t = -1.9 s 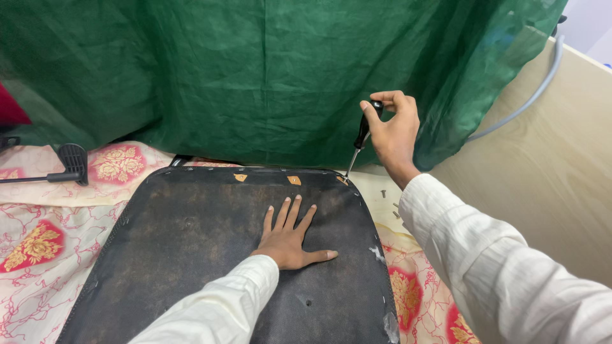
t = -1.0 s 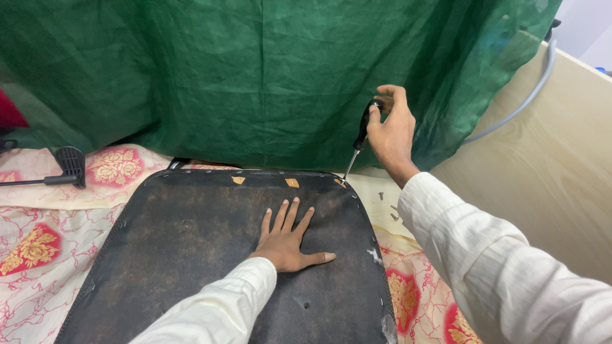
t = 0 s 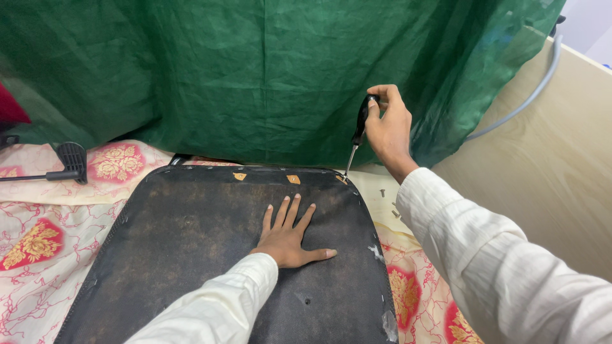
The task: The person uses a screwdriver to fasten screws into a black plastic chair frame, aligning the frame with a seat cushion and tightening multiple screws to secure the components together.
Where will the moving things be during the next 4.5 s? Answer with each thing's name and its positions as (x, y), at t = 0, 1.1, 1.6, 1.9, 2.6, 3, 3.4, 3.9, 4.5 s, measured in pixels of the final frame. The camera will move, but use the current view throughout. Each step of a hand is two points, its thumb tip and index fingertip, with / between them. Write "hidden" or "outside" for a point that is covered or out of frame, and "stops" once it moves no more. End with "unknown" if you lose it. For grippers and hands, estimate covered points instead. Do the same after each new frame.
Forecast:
right hand: (370, 99)/(372, 91) (365, 102)/(381, 91) (368, 101)/(385, 97) (372, 98)/(376, 91) (360, 104)/(374, 97) (364, 100)/(377, 93) (364, 97)/(373, 88) (366, 98)/(368, 85) (367, 99)/(377, 91)

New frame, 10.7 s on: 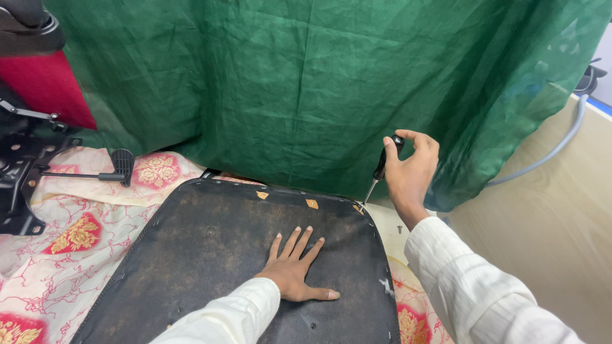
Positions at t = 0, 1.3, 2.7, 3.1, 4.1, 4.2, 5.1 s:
right hand: (389, 142)/(400, 136) (375, 143)/(394, 139) (401, 150)/(410, 139) (399, 152)/(408, 142) (385, 145)/(397, 137) (383, 145)/(396, 139) (394, 138)/(398, 129)

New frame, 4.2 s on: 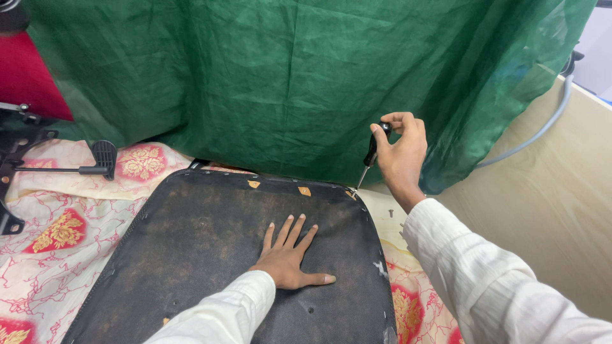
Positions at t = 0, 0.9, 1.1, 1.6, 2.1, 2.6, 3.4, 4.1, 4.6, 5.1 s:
right hand: (376, 129)/(388, 122) (387, 121)/(390, 112) (383, 133)/(387, 123) (371, 135)/(384, 120) (386, 136)/(401, 115) (389, 128)/(401, 114) (370, 125)/(387, 121) (382, 117)/(384, 105) (378, 126)/(391, 109) (383, 123)/(388, 110)

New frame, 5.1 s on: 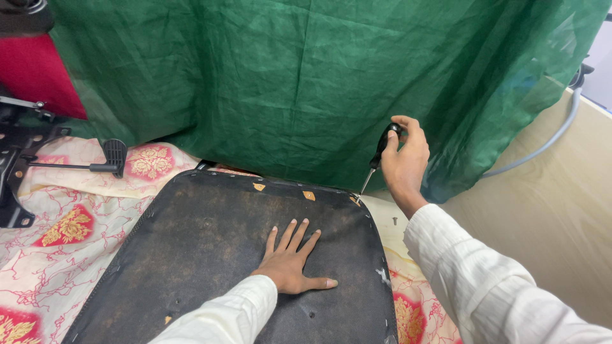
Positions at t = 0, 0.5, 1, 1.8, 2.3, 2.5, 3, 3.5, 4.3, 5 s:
right hand: (389, 131)/(395, 119) (374, 127)/(391, 126) (373, 127)/(388, 123) (379, 129)/(389, 121) (379, 133)/(389, 124) (388, 133)/(393, 116) (379, 131)/(393, 120) (386, 132)/(393, 120) (375, 132)/(390, 121) (387, 131)/(392, 120)

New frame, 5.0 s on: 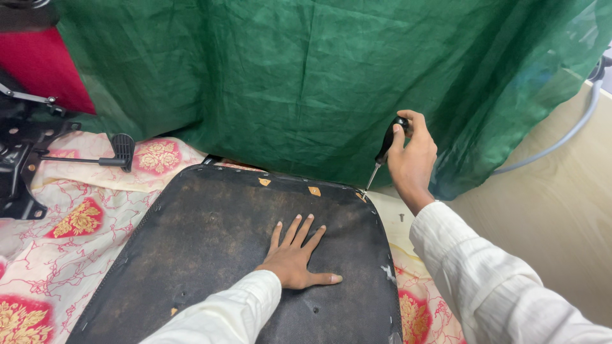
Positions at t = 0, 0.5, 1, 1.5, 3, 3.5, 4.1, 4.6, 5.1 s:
black-handled screwdriver: (383, 153) (384, 153) (379, 152) (379, 153) (387, 155) (394, 180) (338, 250) (345, 253) (345, 253)
right hand: (396, 125)/(402, 114) (394, 120)/(403, 111) (383, 128)/(393, 111) (383, 128)/(391, 113) (401, 127)/(402, 116) (434, 164)/(439, 157) (337, 264)/(345, 244) (356, 214)/(368, 189) (354, 214)/(357, 204)

